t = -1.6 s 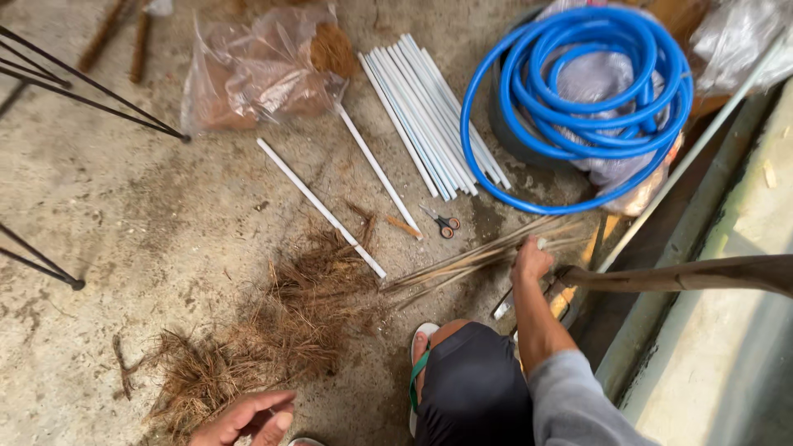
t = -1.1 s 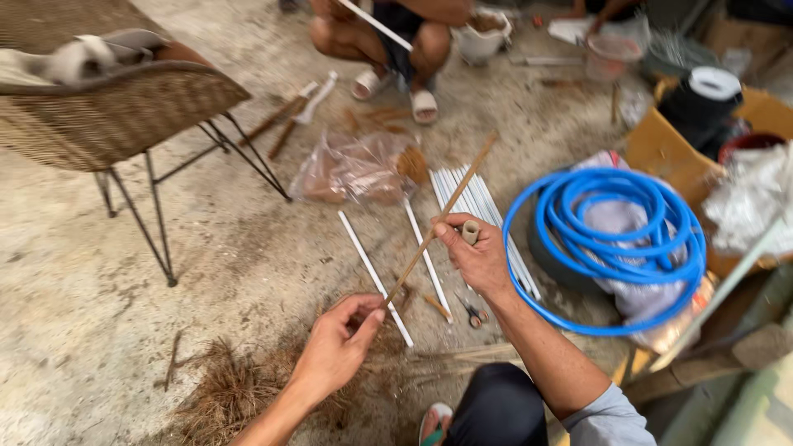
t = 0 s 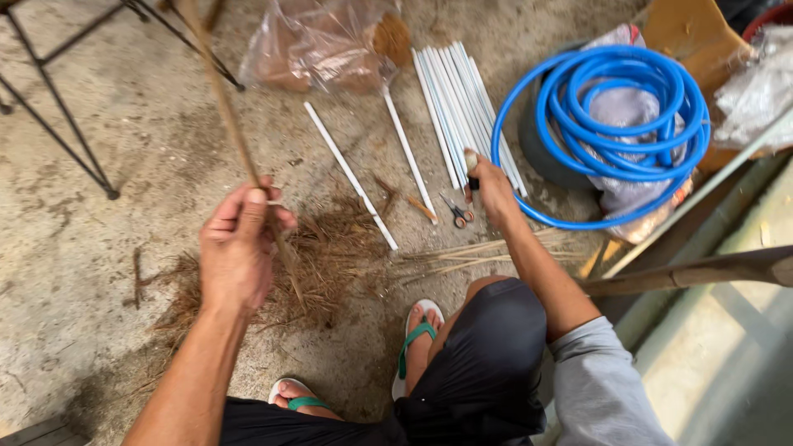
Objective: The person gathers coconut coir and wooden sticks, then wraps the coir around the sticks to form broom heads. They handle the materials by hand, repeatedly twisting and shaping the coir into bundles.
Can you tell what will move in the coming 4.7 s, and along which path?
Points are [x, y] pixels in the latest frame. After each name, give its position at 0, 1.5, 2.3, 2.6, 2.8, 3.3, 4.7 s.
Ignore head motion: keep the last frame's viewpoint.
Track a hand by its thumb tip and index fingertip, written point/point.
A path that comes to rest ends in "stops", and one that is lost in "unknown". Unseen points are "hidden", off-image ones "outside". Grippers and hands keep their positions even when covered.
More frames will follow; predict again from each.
long wooden stick: [243, 155] [162, 119] [260, 164] [253, 164] [248, 164] [270, 185] [296, 165]
left hand: [259, 196]/[271, 183] [270, 159]/[273, 152] [311, 178]/[314, 166] [310, 177]/[313, 166] [305, 174]/[306, 164] [316, 182]/[316, 174] [275, 163]/[271, 154]
right hand: [467, 158]/[454, 159] [333, 188]/[320, 160] [341, 191]/[330, 183] [348, 180]/[338, 181] [347, 188]/[336, 177] [346, 195]/[340, 181] [362, 180]/[362, 171]

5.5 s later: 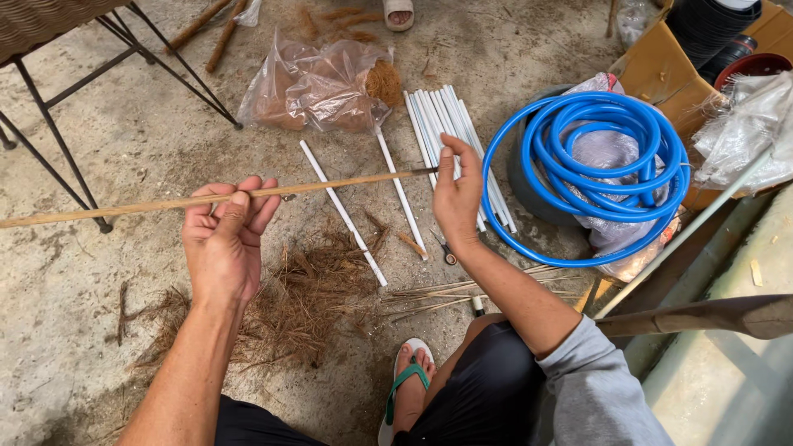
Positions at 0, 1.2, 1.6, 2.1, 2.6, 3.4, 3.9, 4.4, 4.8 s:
long wooden stick: [217, 198] [222, 180] [217, 177] [285, 184] [276, 190] [261, 192] [261, 210] [224, 219] [240, 208]
left hand: [242, 194]/[234, 187] [234, 181]/[226, 172] [246, 184]/[244, 172] [308, 218]/[309, 203] [305, 225]/[297, 218] [283, 229]/[285, 207] [274, 232]/[271, 209] [224, 219]/[229, 203] [256, 228]/[255, 205]
right hand: [445, 149]/[441, 139] [426, 159]/[429, 149] [411, 175]/[414, 160] [278, 188]/[272, 149] [230, 125]/[228, 90] [239, 118]/[233, 107] [242, 124]/[234, 114] [239, 135]/[231, 121] [225, 162]/[212, 122]

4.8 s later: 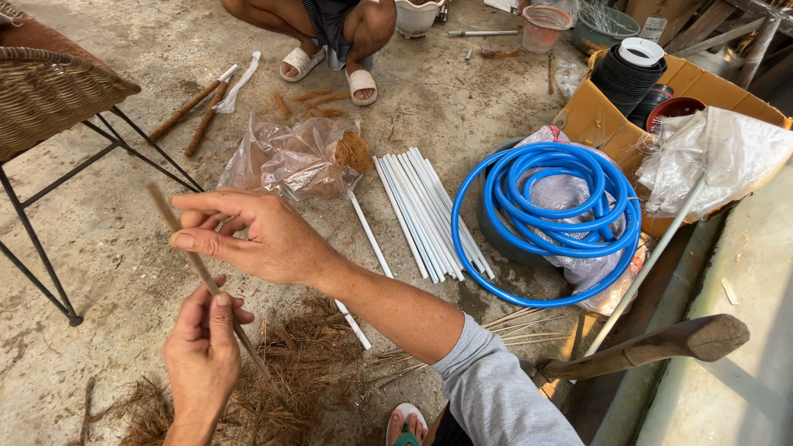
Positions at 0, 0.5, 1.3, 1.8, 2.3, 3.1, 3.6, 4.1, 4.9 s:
long wooden stick: [211, 285] [220, 285] [213, 294] [225, 302] [226, 309] [166, 310] hidden hidden outside
pile of dark coarse fibres: [273, 384] [273, 384] [273, 384] [273, 384] [273, 384] [273, 384] [273, 384] [277, 374] [248, 379]
left hand: [227, 303]/[225, 280] [237, 308]/[234, 285] [228, 306]/[214, 290] [225, 298]/[242, 275] [235, 294]/[252, 280] [173, 307]/[179, 295] unknown
right hand: [189, 244]/[178, 210] [196, 235]/[193, 231] [202, 221]/[189, 206] [208, 219]/[181, 210] [195, 223]/[173, 209] [156, 270]/[151, 271] unknown

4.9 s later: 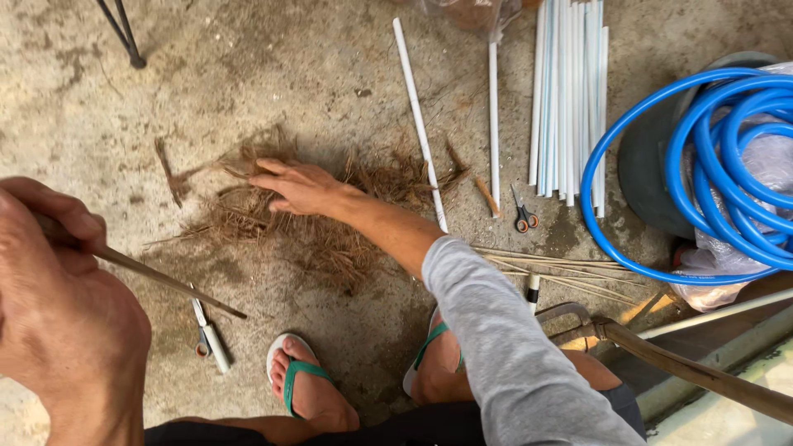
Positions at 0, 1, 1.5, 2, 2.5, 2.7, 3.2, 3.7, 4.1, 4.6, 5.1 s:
long wooden stick: [105, 254] [303, 158] [214, 245] [253, 211] [273, 196] [266, 196] [269, 193] [310, 196] [328, 205] [262, 298] [262, 298]
pile of dark coarse fibres: [322, 211] [360, 184] stops
clear plastic bag of coir: [477, 12] [477, 12] [477, 12] outside outside outside outside outside outside outside [450, 5]
clump of golden coir: hidden outside outside outside outside outside [548, 15] [530, 25] [539, 34] [527, 45] [562, 59]
left hand: [34, 229]/[61, 197] [290, 182]/[284, 179] [222, 257]/[217, 250] [255, 222]/[251, 216] [266, 216]/[266, 209] [263, 216]/[262, 207] [261, 214]/[263, 206] [307, 203]/[306, 206] [324, 166]/[307, 159] [473, 79]/[515, 54] [481, 68]/[504, 45]
right hand: [274, 203]/[245, 177] [522, 21]/[523, 21] outside outside outside outside/[552, 2] [599, 19]/[586, 19] [537, 29]/[545, 27] [565, 47]/[583, 30] [538, 58]/[536, 57] [572, 67]/[575, 60]

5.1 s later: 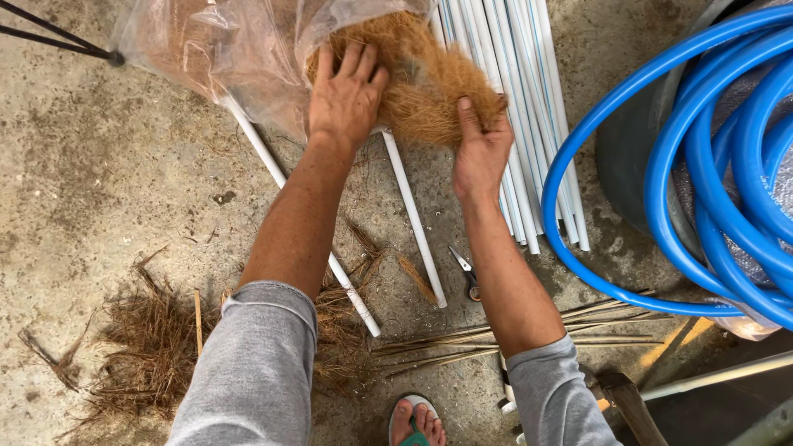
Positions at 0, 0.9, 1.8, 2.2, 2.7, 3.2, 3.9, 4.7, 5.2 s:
long wooden stick: [198, 325] [198, 325] [198, 325] [198, 325] [198, 325] [198, 325] [181, 422] outside outside
pile of dark coarse fibres: [186, 353] [186, 353] [186, 353] [186, 353] [211, 371] [239, 333] [253, 342] stops
clear plastic bag of coir: [273, 56] [253, 61] outside stops
clump of golden coir: [440, 93] [723, 205] outside outside outside outside outside outside outside
left hand: [362, 106]/[383, 63] [337, 99]/[365, 48] outside outside outside outside outside outside outside
right hand: [464, 93]/[469, 75] outside outside outside outside [221, 392]/[215, 373] [168, 398]/[174, 377] outside outside

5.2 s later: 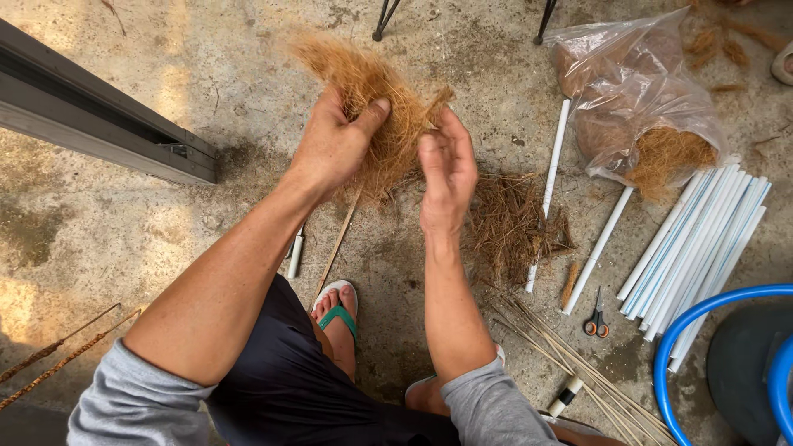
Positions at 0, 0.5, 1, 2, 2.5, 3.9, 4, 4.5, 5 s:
clump of golden coir: [375, 114] [389, 135] [373, 112] [366, 100] [380, 121] [476, 169] [480, 169] [441, 172] [419, 157]
small tuft of golden coir: hidden hidden hidden hidden hidden [248, 109] [263, 136] [272, 187] [272, 187]
left hand: [385, 102]/[379, 82] [409, 112]/[399, 141] [360, 75]/[356, 109] [352, 72]/[347, 123] [389, 99]/[370, 133] [278, 89]/[248, 60] [288, 118]/[264, 88] [306, 148]/[246, 82] [425, 128]/[436, 120]
right hand: [429, 138]/[444, 115] [434, 149]/[437, 143] [377, 172]/[425, 116] [443, 145]/[452, 127] [403, 163]/[404, 150] [493, 160]/[496, 162] [502, 160]/[506, 157] [459, 162]/[463, 166] [437, 153]/[432, 147]

